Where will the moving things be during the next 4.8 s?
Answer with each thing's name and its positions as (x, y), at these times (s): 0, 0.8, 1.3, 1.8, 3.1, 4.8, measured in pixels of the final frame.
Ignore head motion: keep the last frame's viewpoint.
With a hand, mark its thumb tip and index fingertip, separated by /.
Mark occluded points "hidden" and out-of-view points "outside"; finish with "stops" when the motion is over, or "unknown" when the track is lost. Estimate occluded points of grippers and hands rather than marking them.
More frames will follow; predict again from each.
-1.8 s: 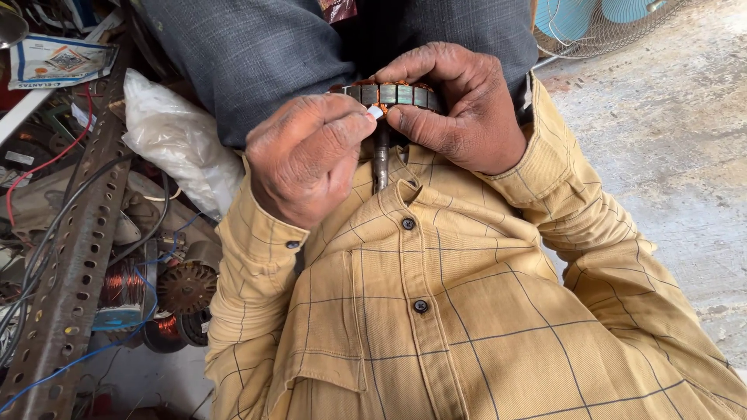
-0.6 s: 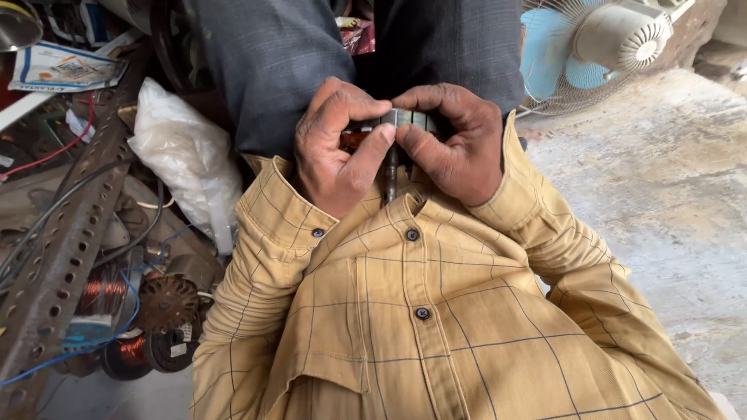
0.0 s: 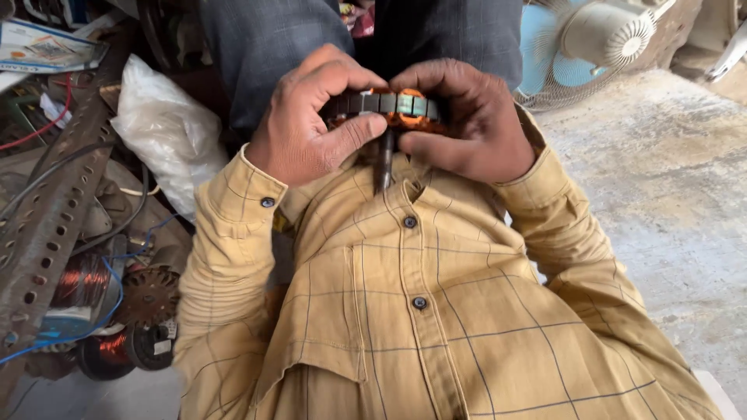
copper-wound fan stator with shaft: (385, 111) (389, 108) (392, 97) (392, 96) (390, 95) (399, 89)
left hand: (383, 126)/(375, 92) (290, 115)/(266, 70) (187, 117)/(174, 107) (186, 123)/(180, 109) (163, 125)/(159, 120) unknown
right hand: (411, 138)/(402, 92) (415, 115)/(413, 86) (438, 63)/(414, 56) (433, 68)/(418, 52) (429, 70)/(416, 50) (434, 65)/(423, 41)

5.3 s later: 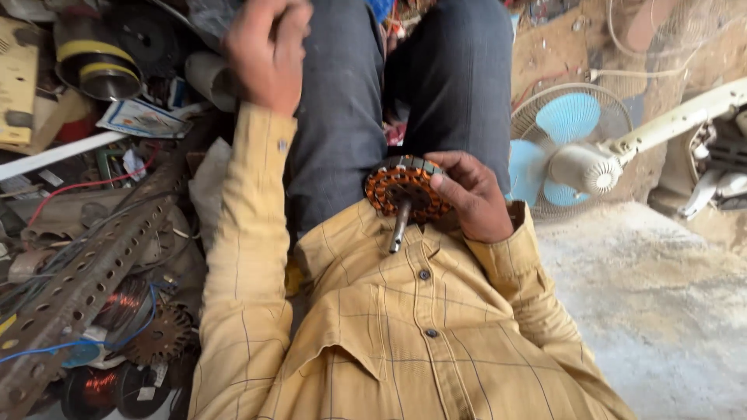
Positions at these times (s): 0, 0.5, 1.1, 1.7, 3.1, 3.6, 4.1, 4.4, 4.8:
copper-wound fan stator with shaft: (410, 190) (412, 188) (412, 187) (407, 196) (405, 209) (408, 190) (409, 191) (413, 191) (423, 187)
small white insulation strip: hidden hidden hidden (410, 197) (397, 205) hidden hidden hidden hidden
left hand: outside (315, 109)/(318, 108) (395, 185)/(401, 173) (388, 208)/(406, 197) (393, 215)/(390, 191) (403, 196)/(404, 176) (410, 205)/(407, 171) (250, 173)/(238, 153) (250, 169)/(241, 167)
right hand: (438, 180)/(431, 161) (441, 175)/(434, 155) (426, 193)/(424, 171) (417, 209)/(422, 189) (411, 232)/(421, 195) (426, 205)/(421, 179) (420, 206)/(424, 186) (430, 194)/(432, 174) (446, 177)/(447, 158)

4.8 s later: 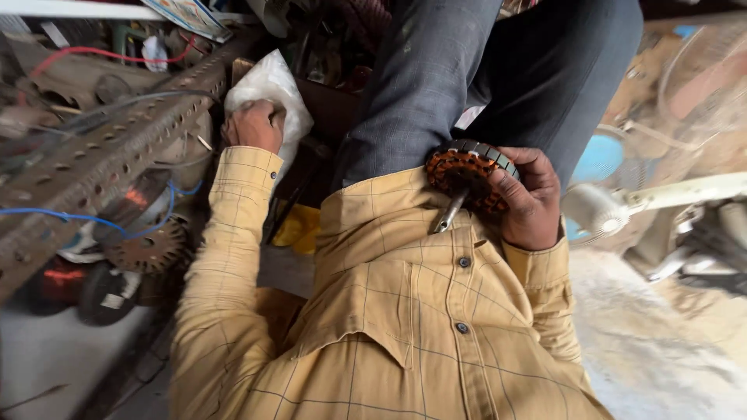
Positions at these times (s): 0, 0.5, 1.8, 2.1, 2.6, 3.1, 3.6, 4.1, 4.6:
copper-wound fan stator with shaft: (469, 176) (475, 173) (458, 166) (460, 170) (466, 175) (479, 178) (486, 182) (472, 177) (467, 180)
small white insulation strip: hidden hidden hidden hidden hidden hidden (418, 140) (478, 173) (479, 179)
left hand: (290, 101)/(282, 96) (291, 103)/(287, 106) (284, 118)/(257, 116) (304, 117)/(299, 117) (372, 153)/(372, 150) (277, 93)/(267, 86) (410, 139)/(415, 129) (462, 174)/(474, 171) (454, 178)/(476, 177)
right hand: (497, 173)/(504, 155) (504, 167)/(511, 149) (480, 162)/(484, 146) (480, 164)/(484, 146) (491, 174)/(499, 154) (511, 173)/(518, 154) (533, 188)/(526, 171) (480, 190)/(487, 168) (469, 192)/(478, 178)

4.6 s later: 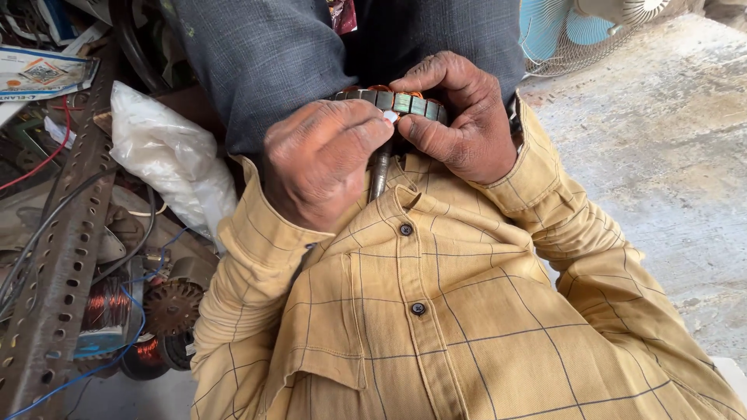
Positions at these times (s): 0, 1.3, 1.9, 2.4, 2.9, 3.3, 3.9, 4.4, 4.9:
copper-wound fan stator with shaft: (392, 108) (387, 142) (387, 106) (387, 109) (392, 95) (403, 89) (414, 89) (379, 95) (409, 83)
small white insulation strip: (391, 117) (375, 138) hidden hidden hidden hidden hidden hidden hidden
left hand: (364, 129)/(382, 120) (365, 150)/(351, 123) (377, 116)/(372, 92) (384, 121)/(370, 95) (376, 92)/(375, 73) (402, 108)/(423, 74) (418, 97)/(426, 74) (361, 60)/(386, 27) (418, 101)/(424, 80)
right hand: (401, 122)/(404, 97) (394, 167)/(399, 103) (402, 127)/(392, 92) (401, 135)/(407, 78) (399, 115)/(398, 57) (391, 110)/(389, 53) (386, 108)/(382, 48) (384, 111)/(383, 56) (385, 103)/(383, 52)

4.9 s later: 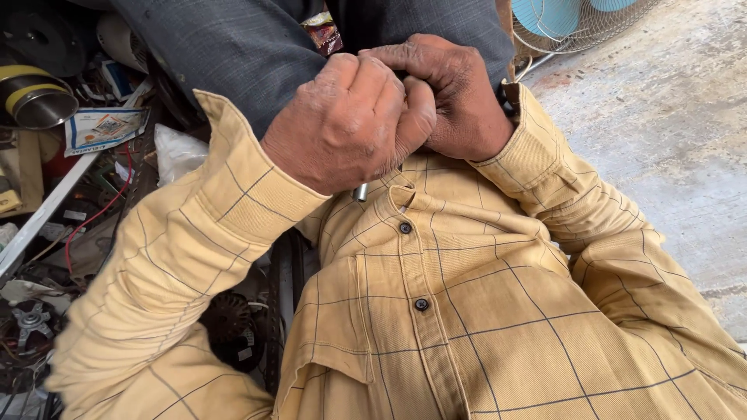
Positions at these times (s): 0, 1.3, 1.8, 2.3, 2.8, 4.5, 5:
copper-wound fan stator with shaft: (397, 86) (407, 88) (398, 100) (373, 93) (375, 103) (380, 115) (377, 117)
left hand: (405, 102)/(407, 81) (413, 92)/(417, 69) (378, 83)/(375, 75) (367, 96)/(382, 82) (286, 68)/(276, 56) unknown
right hand: (381, 108)/(371, 61) (384, 107)/(375, 64) (375, 106)/(380, 80) (384, 109)/(375, 54) (395, 112)/(382, 57) (404, 136)/(383, 88) (400, 140)/(379, 92)

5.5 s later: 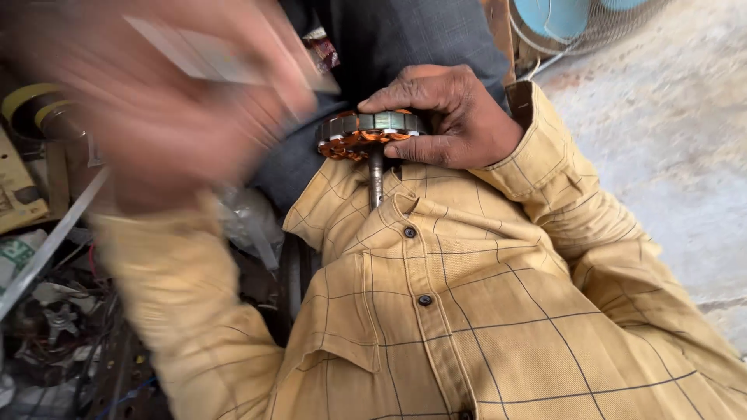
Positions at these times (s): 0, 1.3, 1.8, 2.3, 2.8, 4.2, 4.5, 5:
copper-wound fan stator with shaft: (372, 133) (373, 130) (380, 129) (375, 131) (380, 131) (378, 133) (374, 132) (343, 110)
thin flat stick tool: (222, 58) (330, 104) (362, 105) (336, 107) hidden (332, 155) hidden hidden
left hand: (313, 81)/(303, 62) (355, 109)/(342, 114) (374, 116)/(357, 116) (359, 114)/(343, 116) (363, 140)/(359, 135) (348, 147)/(340, 148) (351, 167)/(345, 158) (325, 66)/(338, 42)
right hand: (389, 155)/(368, 109) (384, 155)/(364, 106) (384, 155)/(364, 108) (384, 157)/(364, 109) (384, 160)/(364, 116) (383, 150)/(381, 124) (388, 151)/(384, 126) (389, 192)/(379, 132)

